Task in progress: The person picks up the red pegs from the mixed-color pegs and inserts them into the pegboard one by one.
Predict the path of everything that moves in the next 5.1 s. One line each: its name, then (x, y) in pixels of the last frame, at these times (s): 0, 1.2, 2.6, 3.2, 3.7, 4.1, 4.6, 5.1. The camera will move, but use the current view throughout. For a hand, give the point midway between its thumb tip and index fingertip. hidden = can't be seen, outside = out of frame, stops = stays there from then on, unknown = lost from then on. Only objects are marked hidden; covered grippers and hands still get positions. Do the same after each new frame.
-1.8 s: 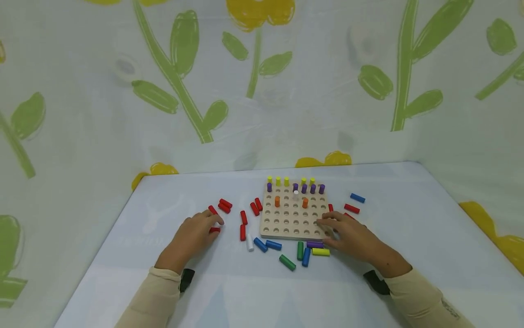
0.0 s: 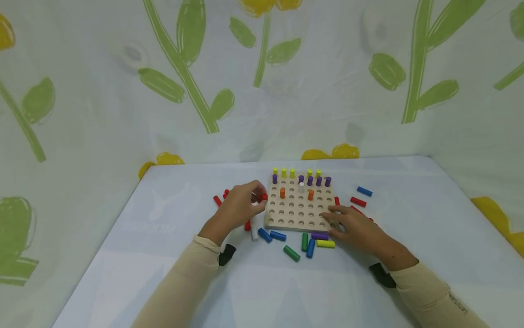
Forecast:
red wooden peg: (263, 197) (272, 206) stops

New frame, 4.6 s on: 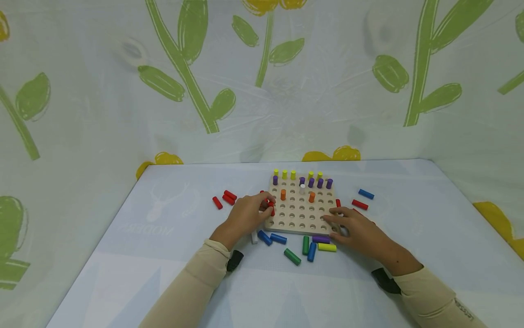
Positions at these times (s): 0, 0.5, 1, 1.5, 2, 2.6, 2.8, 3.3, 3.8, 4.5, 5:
left hand: (273, 209) (273, 210) (273, 209) (273, 210) (273, 210) (273, 210) (273, 211) (274, 212) (258, 201) (231, 191) (215, 195)

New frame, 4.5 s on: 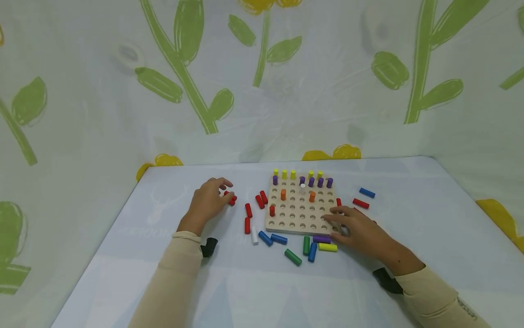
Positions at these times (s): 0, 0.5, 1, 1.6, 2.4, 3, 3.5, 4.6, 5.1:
red wooden peg: (216, 204) (216, 204) (217, 203) (217, 201) (224, 196) (242, 197) (257, 208) (269, 218) (269, 218)
left hand: (230, 191) (215, 196) (215, 202) (217, 204) (224, 197) (243, 199) (259, 211) (270, 221) (270, 223)

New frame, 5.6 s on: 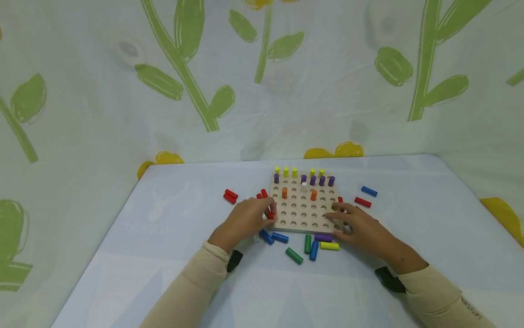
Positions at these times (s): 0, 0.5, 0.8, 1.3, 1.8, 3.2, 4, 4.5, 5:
left hand: (273, 222) (268, 218) (258, 207) (242, 200) (229, 196) (227, 198) (229, 198) stops

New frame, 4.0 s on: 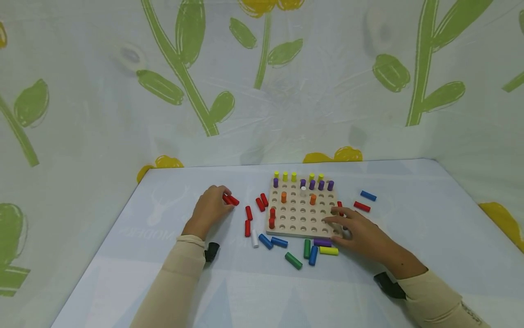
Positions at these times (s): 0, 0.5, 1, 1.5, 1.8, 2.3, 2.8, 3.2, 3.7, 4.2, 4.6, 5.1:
red wooden peg: (228, 200) (230, 200) (235, 198) (243, 197) (252, 195) (266, 197) (278, 206) (281, 210) stops
left hand: (229, 202) (230, 204) (233, 202) (242, 200) (249, 198) (263, 200) (277, 207) (280, 212) stops

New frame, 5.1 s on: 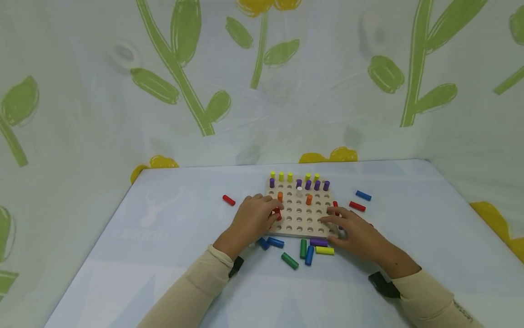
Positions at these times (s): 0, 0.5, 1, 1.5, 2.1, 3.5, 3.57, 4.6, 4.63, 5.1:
left hand: (280, 214) (280, 214) (279, 214) (279, 213) (279, 214) (234, 193) (233, 194) (228, 200) stops

